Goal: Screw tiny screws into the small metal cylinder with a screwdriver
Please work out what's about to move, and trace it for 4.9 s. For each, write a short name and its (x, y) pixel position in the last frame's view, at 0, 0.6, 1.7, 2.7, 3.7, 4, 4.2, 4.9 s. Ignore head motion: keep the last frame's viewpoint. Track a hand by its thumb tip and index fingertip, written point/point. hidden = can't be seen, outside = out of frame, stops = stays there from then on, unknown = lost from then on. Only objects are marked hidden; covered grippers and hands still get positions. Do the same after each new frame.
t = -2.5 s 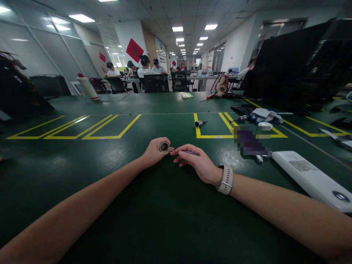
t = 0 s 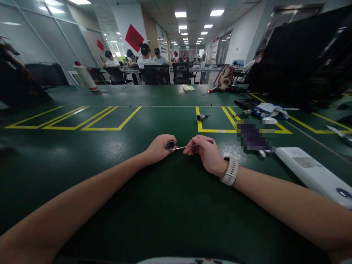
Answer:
right hand: (192, 139)/(189, 146) (187, 142)/(190, 153) (190, 139)/(193, 150) (180, 150)/(182, 154) (184, 144)/(183, 148) (181, 146)/(182, 151) (182, 145)/(183, 150) (185, 144)/(185, 147)

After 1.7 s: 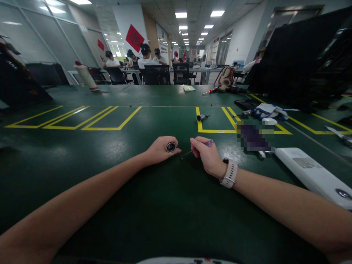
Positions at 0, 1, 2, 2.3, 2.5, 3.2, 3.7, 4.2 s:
purple-handled screwdriver: (198, 148) (191, 150) (191, 145) (191, 147) (192, 146) (194, 145) (187, 150) (190, 144)
left hand: (181, 152)/(175, 150) (177, 148)/(174, 150) stops
right hand: (190, 139)/(193, 151) (180, 150)/(182, 154) (183, 145)/(183, 148) (181, 147)/(182, 151) (182, 145)/(183, 150) (185, 144)/(185, 147) (179, 151)/(175, 152) (185, 142)/(181, 147)

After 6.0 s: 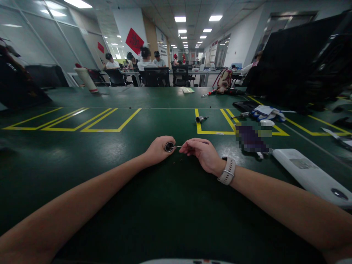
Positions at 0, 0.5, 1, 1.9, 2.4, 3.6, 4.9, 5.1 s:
purple-handled screwdriver: (191, 144) (191, 144) (192, 146) (198, 141) (191, 143) (172, 156) (207, 125) (211, 124)
small metal cylinder: (169, 147) (170, 148) (170, 149) (169, 146) (176, 156) (161, 151) hidden hidden
left hand: (175, 148)/(172, 150) (174, 148)/(173, 150) (175, 149)/(174, 151) (181, 152)/(174, 150) (183, 170)/(183, 156) (154, 124)/(158, 132) (157, 127)/(158, 133) (158, 126)/(159, 134)
right hand: (187, 142)/(184, 148) (187, 143)/(184, 148) (190, 143)/(188, 150) (195, 138)/(193, 143) (184, 143)/(182, 145) (163, 165)/(161, 157) (209, 132)/(205, 131) (213, 130)/(209, 129)

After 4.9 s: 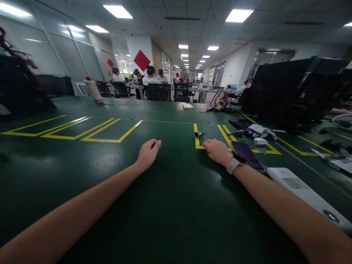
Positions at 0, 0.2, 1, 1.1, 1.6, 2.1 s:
purple-handled screwdriver: (206, 142) (210, 140) (197, 156) (195, 159) (183, 174) (189, 183)
small metal cylinder: (199, 134) (199, 134) (195, 134) (194, 135) (189, 151) (181, 184)
left hand: (160, 141)/(160, 147) (161, 141)/(161, 148) (162, 143)/(162, 149) (163, 143)/(162, 149) (178, 157)/(177, 160) (184, 160)/(180, 164)
right hand: (207, 148)/(204, 147) (211, 146)/(208, 145) (192, 136)/(194, 133) (191, 137)/(192, 134) (181, 176)/(175, 173) (184, 191)/(182, 182)

